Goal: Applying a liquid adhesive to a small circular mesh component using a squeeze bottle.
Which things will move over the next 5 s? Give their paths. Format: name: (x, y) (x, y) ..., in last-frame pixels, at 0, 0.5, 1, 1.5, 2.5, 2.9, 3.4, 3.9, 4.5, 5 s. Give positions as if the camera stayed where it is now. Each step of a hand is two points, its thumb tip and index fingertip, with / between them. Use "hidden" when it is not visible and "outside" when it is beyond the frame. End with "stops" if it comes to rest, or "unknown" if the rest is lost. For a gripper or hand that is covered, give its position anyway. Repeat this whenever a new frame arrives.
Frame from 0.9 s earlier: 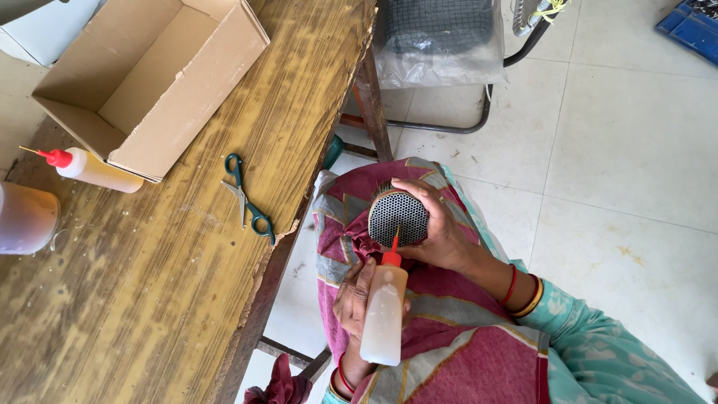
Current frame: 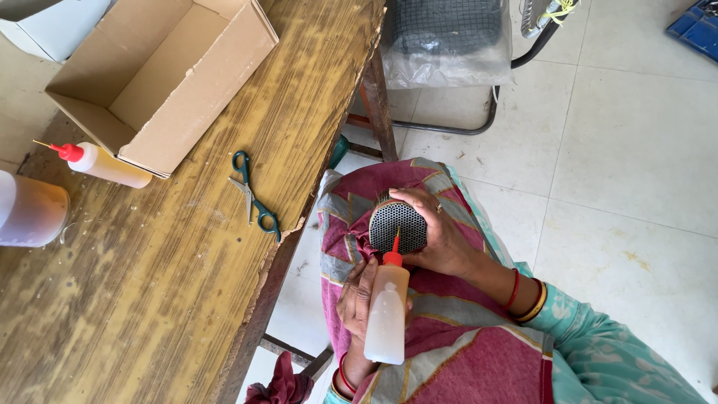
round honeycomb mesh component: (397, 226) (396, 224) (394, 230) (420, 208) (424, 204) (426, 201) (438, 188) (433, 194) (431, 197) (442, 187)
glue squeeze bottle with red nozzle: (387, 307) (369, 307) (396, 308) (337, 279) (387, 299) (377, 293) (351, 281) (391, 272) (396, 270) (360, 265)
left hand: (412, 291)/(372, 259) (393, 297)/(361, 262) (419, 295)/(380, 263) (333, 284)/(357, 264) (412, 288)/(380, 259) (404, 286)/(370, 254) (366, 278)/(364, 259) (419, 262)/(386, 228) (420, 258)/(395, 233) (379, 267)/(374, 242)
right hand: (389, 258)/(396, 193) (385, 259)/(393, 189) (387, 262)/(405, 206) (401, 244)/(454, 176) (408, 239)/(456, 176) (407, 234)/(461, 173) (413, 221)/(480, 163) (412, 225)/(470, 174) (412, 227)/(465, 176) (415, 223)/(484, 160)

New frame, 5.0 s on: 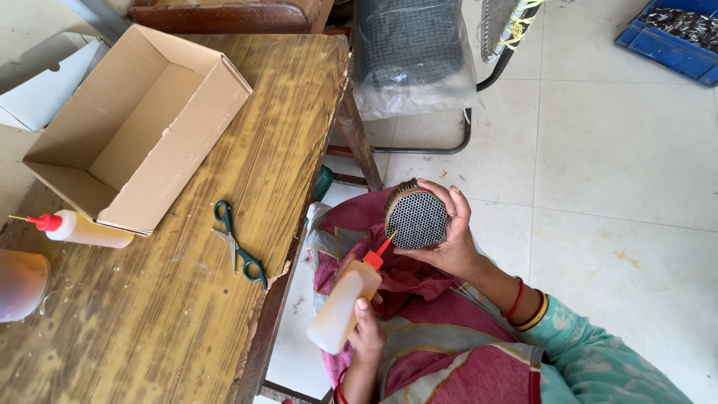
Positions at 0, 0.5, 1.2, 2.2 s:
round honeycomb mesh component: (416, 218) (422, 217) (411, 229) (382, 280)
glue squeeze bottle with red nozzle: (347, 302) (334, 293) (342, 319) (329, 357)
left hand: (365, 302)/(359, 276) (335, 293)/(359, 275) (355, 316)/(352, 295) (348, 342)/(325, 316)
right hand: (396, 254)/(450, 189) (400, 250)/(458, 187) (395, 263)/(441, 201) (379, 316)/(396, 239)

